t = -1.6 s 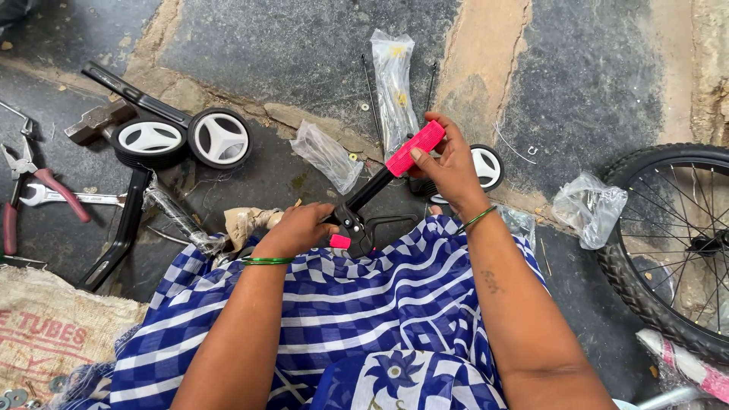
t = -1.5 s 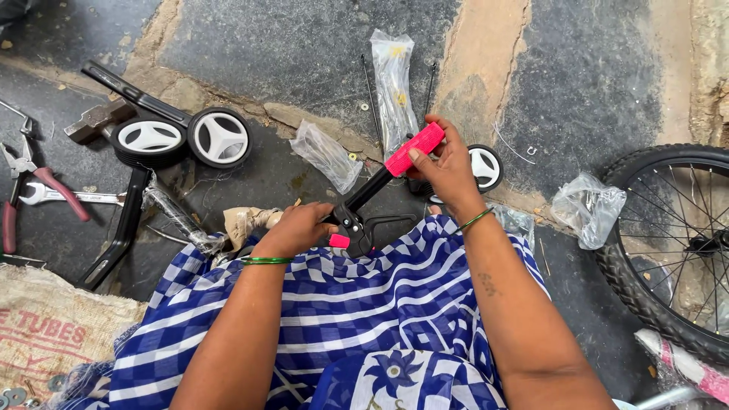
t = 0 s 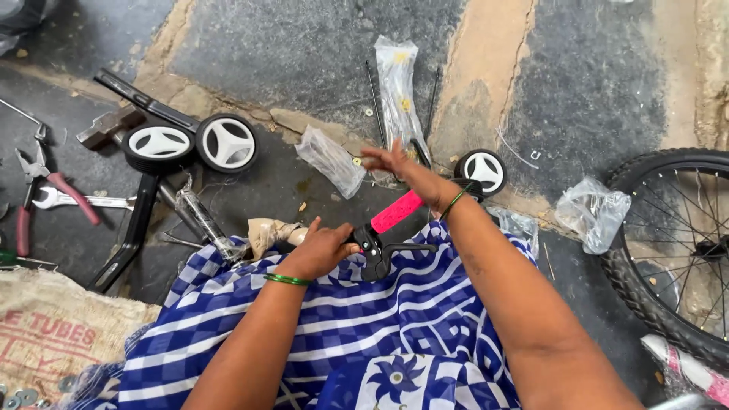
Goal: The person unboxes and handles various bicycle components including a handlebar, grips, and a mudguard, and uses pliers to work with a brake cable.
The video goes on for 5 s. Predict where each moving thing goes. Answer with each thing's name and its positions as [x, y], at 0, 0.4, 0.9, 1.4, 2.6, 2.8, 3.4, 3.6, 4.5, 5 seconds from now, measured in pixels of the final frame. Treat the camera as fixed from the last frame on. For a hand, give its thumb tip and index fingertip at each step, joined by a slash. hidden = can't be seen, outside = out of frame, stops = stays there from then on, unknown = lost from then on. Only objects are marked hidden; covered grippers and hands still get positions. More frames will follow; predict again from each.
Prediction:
black handlebar wrapped in brown paper: [271, 235] [272, 226] [264, 215] [270, 215] [284, 219] [295, 233] [295, 233] [279, 223] [268, 205] [262, 207]
pink handlebar grip: [398, 211] [400, 198] [397, 157] [407, 174] [405, 205] [421, 205] [421, 205] [402, 202] [389, 167] [384, 163]
red-handled pliers: [42, 184] [42, 184] [42, 184] [42, 184] outside [229, 165] [519, 168] [460, 187] [455, 178] [477, 158]
left hand: [357, 249]/[349, 236] [358, 240]/[356, 227] [357, 211]/[353, 202] [215, 141]/[208, 141] [12, 226]/[39, 207] [252, 276]/[266, 247] [411, 219]/[396, 209] [360, 243]/[356, 218] [351, 213]/[342, 198] [346, 212]/[338, 197]
right hand: [399, 140]/[361, 152] [449, 129]/[396, 128] [416, 164]/[398, 164] [429, 161]/[415, 164] [400, 194]/[405, 170] [396, 212]/[378, 175] [475, 200]/[479, 170] [449, 217]/[452, 191] [451, 199]/[453, 176] [452, 191]/[455, 160]

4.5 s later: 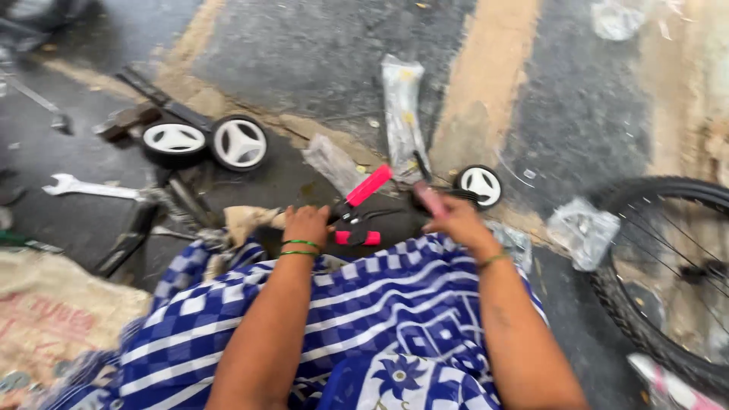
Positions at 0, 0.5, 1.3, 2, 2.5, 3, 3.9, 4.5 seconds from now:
black handlebar wrapped in brown paper: [248, 221] [242, 223] [242, 231] [245, 222] [142, 200] [112, 77] [266, 204] [174, 276]
pink handlebar grip: [369, 186] [364, 181] [358, 179] [359, 170] [243, 70] [161, 114] outside outside
red-handled pliers: [428, 198] [449, 179] [379, 211] [389, 217] stops
left hand: [332, 230]/[323, 215] [327, 229]/[320, 214] [338, 229]/[333, 218] [334, 225]/[328, 208] [248, 153]/[230, 133] outside [88, 179]/[127, 168] [321, 213]/[322, 177]
right hand: [429, 218]/[431, 195] [429, 210]/[432, 180] [370, 236]/[380, 203] [364, 198]/[355, 206] [375, 195]/[363, 189] [374, 207]/[400, 166] [422, 180]/[429, 168] [359, 203]/[356, 184]

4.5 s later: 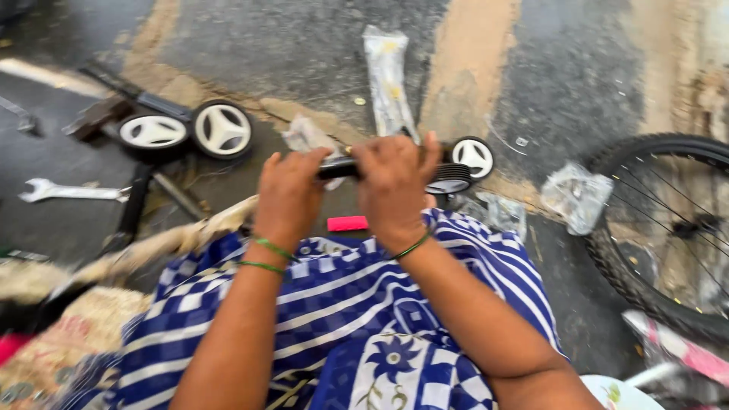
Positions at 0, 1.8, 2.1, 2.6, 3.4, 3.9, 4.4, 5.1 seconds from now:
black handlebar wrapped in brown paper: [182, 239] [270, 130] [199, 218] [191, 205] [214, 231] [222, 240] [228, 238] [219, 245]
black brake lever: [420, 150] [420, 150] [420, 150] [405, 138] [470, 121] [475, 135] [475, 127] [477, 118]
left hand: [324, 178]/[323, 140] [268, 164]/[261, 152] [276, 162]/[269, 151] [302, 165]/[306, 139] [322, 177]/[325, 150] [344, 186]/[345, 157] [350, 190]/[353, 162] [356, 190]/[353, 165]
right hand: [361, 165]/[357, 146] [507, 282]/[508, 277] [508, 219]/[503, 211] [408, 145]/[415, 141] [494, 103]/[482, 103] [518, 114]/[503, 111] [507, 109]/[483, 105] [491, 112]/[479, 97]

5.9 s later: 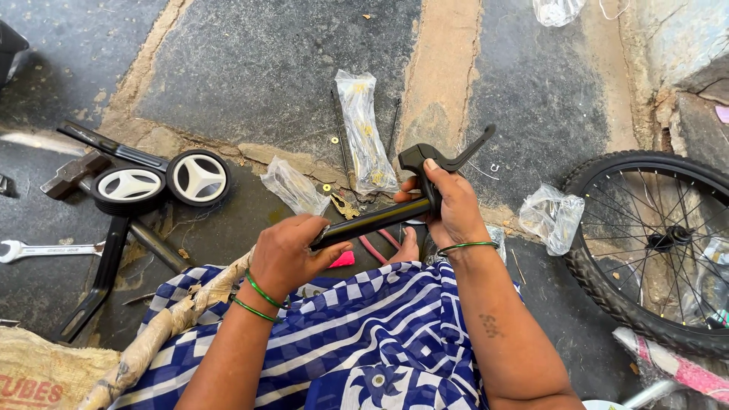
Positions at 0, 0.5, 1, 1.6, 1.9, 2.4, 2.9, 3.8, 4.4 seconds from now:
black handlebar wrapped in brown paper: [177, 319] [174, 317] [169, 320] [162, 326] [167, 323] [151, 339] [124, 336] [122, 317] [129, 308]
red-handled pliers: [369, 239] [369, 239] [369, 239] [369, 239] [369, 239] [369, 239] [361, 225] [431, 197] [367, 220]
black brake lever: [431, 163] [423, 167] [430, 165] [429, 165] [421, 164] [383, 134] [353, 136] [325, 133] [317, 139]
left hand: [349, 248]/[327, 230] [351, 251]/[338, 231] [350, 251]/[338, 231] [345, 254]/[331, 240] [347, 252]/[332, 238] [313, 238]/[299, 221] [283, 232]/[268, 226] [258, 224]/[240, 224] [265, 223]/[248, 221]
right hand: [432, 164]/[413, 174] [425, 167]/[405, 178] [433, 170]/[411, 181] [424, 176]/[402, 182] [420, 167]/[402, 181] [400, 163]/[392, 165] [368, 243]/[377, 226] [415, 229]/[424, 198] [395, 240]/[402, 202]

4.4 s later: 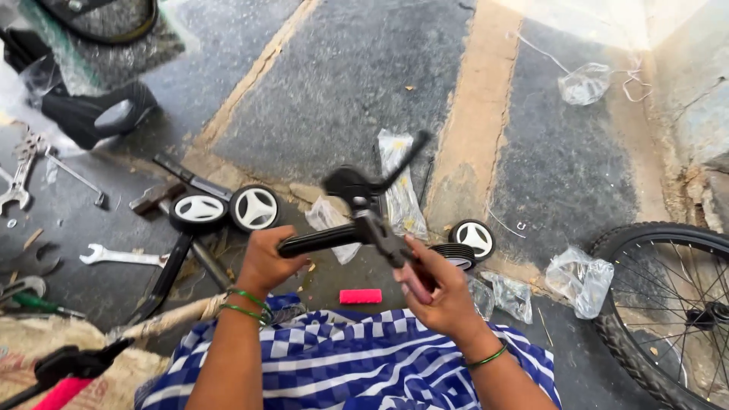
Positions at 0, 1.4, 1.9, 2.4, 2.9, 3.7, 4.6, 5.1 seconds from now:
black handlebar wrapped in brown paper: [188, 313] [238, 287] [234, 287] [235, 283] [218, 278] stops
pink handlebar grip: [63, 393] [126, 295] [120, 295] [123, 289] [122, 287] [127, 287] [113, 291] [118, 290]
pink handlebar grip: [360, 296] [360, 296] [360, 296] [360, 296] [360, 296] [390, 237] [371, 254] [351, 260]
red-handled pliers: [399, 257] [374, 257] [422, 211] [358, 264] [390, 252] [381, 270] stops
black brake lever: [360, 187] [352, 202] [349, 212] [348, 227] [336, 229] stops
left hand: [307, 254]/[294, 251] [310, 230]/[308, 233] [312, 233]/[311, 236] [317, 228]/[316, 229] [311, 255]/[313, 235] [323, 268]/[321, 238] [330, 257]/[327, 233] [333, 259]/[327, 233]
right hand: [423, 281]/[430, 246] [409, 265]/[403, 262] [407, 292]/[402, 253] [374, 286]/[368, 273] [393, 264]/[406, 243] [391, 247]/[402, 229] [395, 241]/[428, 192] [377, 252]/[402, 208]

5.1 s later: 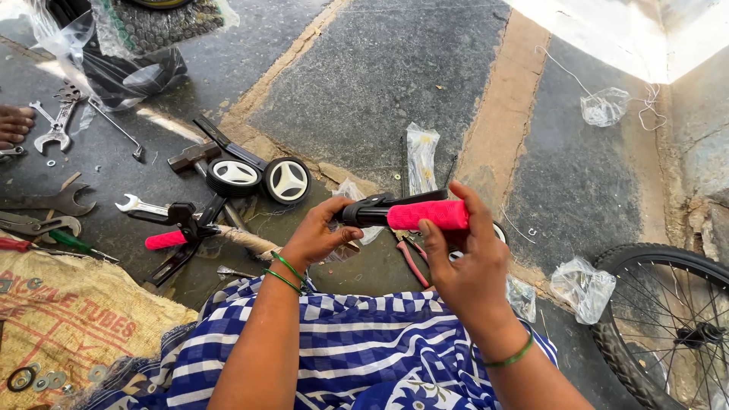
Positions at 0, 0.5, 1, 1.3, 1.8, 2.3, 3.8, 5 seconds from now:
black handlebar wrapped in brown paper: [257, 245] [259, 244] [259, 247] [269, 244] [267, 244] [259, 243] [244, 250] [280, 238]
pink handlebar grip: [165, 239] [164, 235] [166, 240] [176, 233] [182, 235] [171, 236] [155, 246] [172, 235]
pink handlebar grip: [428, 215] [376, 216] [373, 210] [389, 207] [390, 210] [389, 206] [379, 194] [398, 202]
red-handled pliers: [410, 253] [410, 253] [410, 253] [410, 253] [408, 257] [434, 231] [469, 227] [379, 246]
black brake lever: [371, 206] [358, 210] [352, 208] [366, 199] [366, 204] [365, 200] [341, 203] [370, 189]
left hand: [364, 237]/[359, 213] [369, 236]/[362, 212] [367, 232]/[355, 198] [369, 226]/[361, 193] [352, 226]/[348, 211] [350, 224]/[349, 210] [340, 220]/[336, 201] [349, 212]/[340, 195]
right hand: [422, 226]/[453, 188] [381, 172]/[375, 129] [385, 168]/[351, 142] [538, 180]/[520, 148] [410, 281]/[424, 257] [430, 222]/[433, 218] [434, 254]/[451, 206] [373, 270]/[390, 237]

